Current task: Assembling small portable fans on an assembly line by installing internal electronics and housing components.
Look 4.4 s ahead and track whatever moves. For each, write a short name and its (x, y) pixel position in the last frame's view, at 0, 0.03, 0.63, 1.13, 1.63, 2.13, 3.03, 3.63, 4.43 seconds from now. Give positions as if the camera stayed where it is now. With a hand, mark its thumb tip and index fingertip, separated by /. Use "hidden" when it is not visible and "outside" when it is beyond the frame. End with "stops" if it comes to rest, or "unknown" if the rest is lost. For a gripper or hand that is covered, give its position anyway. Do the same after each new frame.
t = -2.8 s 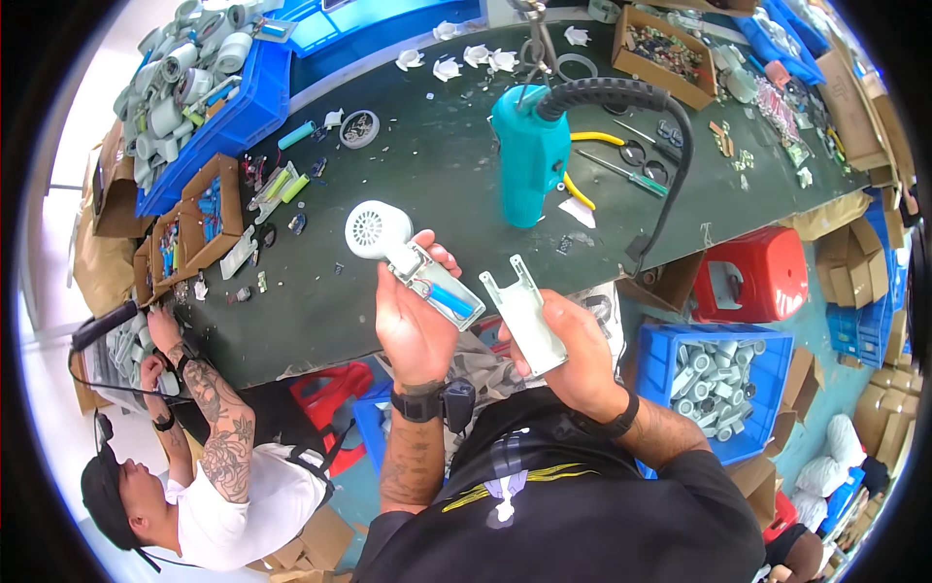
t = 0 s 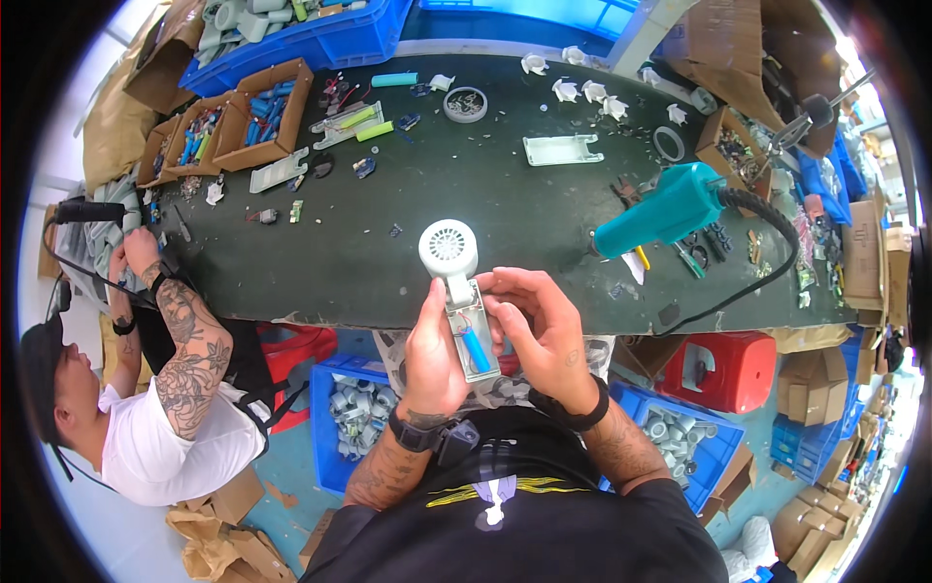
white round fan head: (449, 248) (448, 247) (420, 248) (421, 252) (459, 251) (499, 242) (488, 207) (486, 201) (490, 198)
pale green handle housing shell: (470, 338) (471, 337) (448, 334) (449, 337) (476, 344) (474, 343) (434, 271) (434, 259) (440, 275)
blue cylindrical battery: (476, 351) (477, 351) (451, 344) (452, 347) (477, 356) (475, 354) (452, 294) (461, 280) (496, 258)
left hand: (428, 281)/(488, 277) (428, 281)/(488, 276) (407, 279)/(461, 277) (407, 284)/(462, 280) (433, 287)/(490, 290) (443, 288)/(488, 295) (408, 265)/(426, 225) (405, 250)/(428, 218) (412, 232)/(441, 209)
right hand: (502, 305)/(500, 278) (502, 306)/(499, 278) (443, 129)/(453, 95) (458, 136)/(464, 120) (467, 255)/(478, 202) (478, 277)/(506, 202) (457, 302)/(472, 283) (456, 287)/(470, 270) (492, 268)/(497, 233)

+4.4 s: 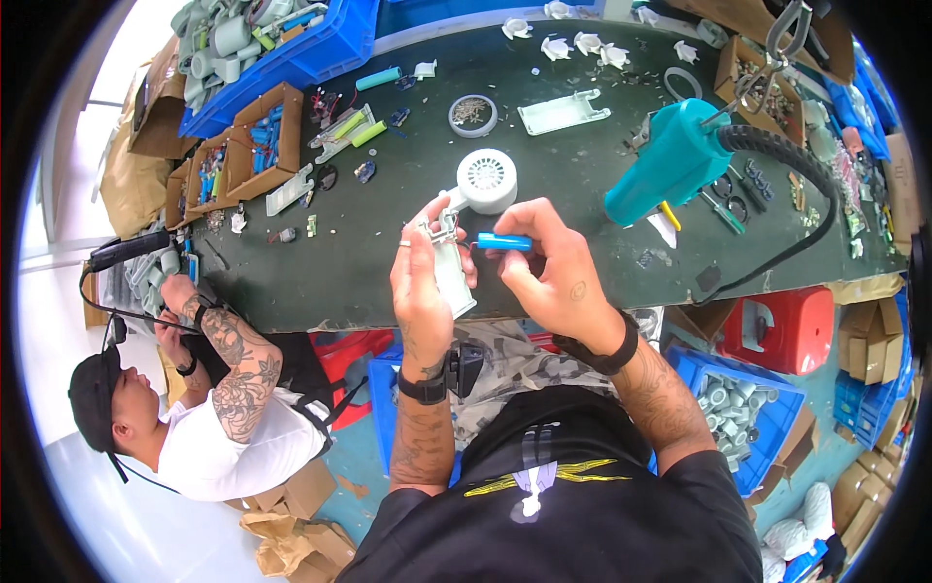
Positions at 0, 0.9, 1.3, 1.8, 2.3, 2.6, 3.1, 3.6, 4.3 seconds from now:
pale green handle housing shell: (450, 268) (475, 281) (466, 278) (472, 272) (475, 277) (473, 279) (475, 281) (463, 274) (406, 258)
blue cylindrical battery: (504, 242) (507, 250) (508, 253) (507, 255) hidden hidden hidden (519, 264) (528, 259)
left hand: (412, 231)/(443, 201) (455, 250)/(473, 210) (442, 244)/(461, 217) (469, 249)/(454, 243) (454, 239)/(470, 231) (455, 234)/(473, 229) (453, 235)/(472, 227) (432, 229)/(452, 231) (473, 254)/(469, 228)
right hand: (501, 253)/(500, 216) (482, 263)/(486, 248) (480, 260)/(491, 242) (483, 263)/(495, 245) (489, 261)/(493, 254) (487, 258)/(493, 254) (484, 258)/(488, 244) (492, 255)/(499, 240) (497, 250)/(500, 237)

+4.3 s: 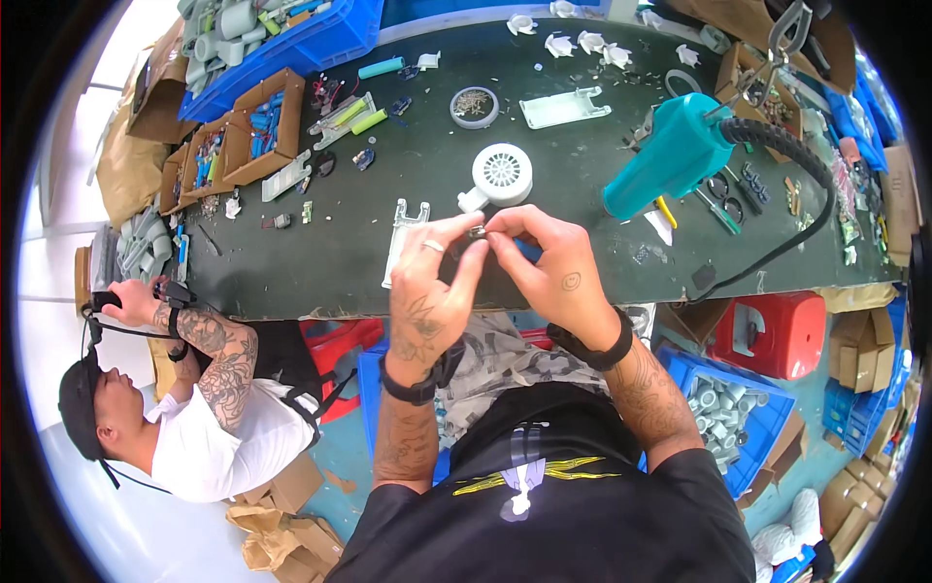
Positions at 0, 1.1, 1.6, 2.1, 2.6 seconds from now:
left hand: (472, 243)/(468, 216) (488, 251)/(486, 235) stops
right hand: (495, 239)/(498, 227) (504, 249)/(509, 240) stops

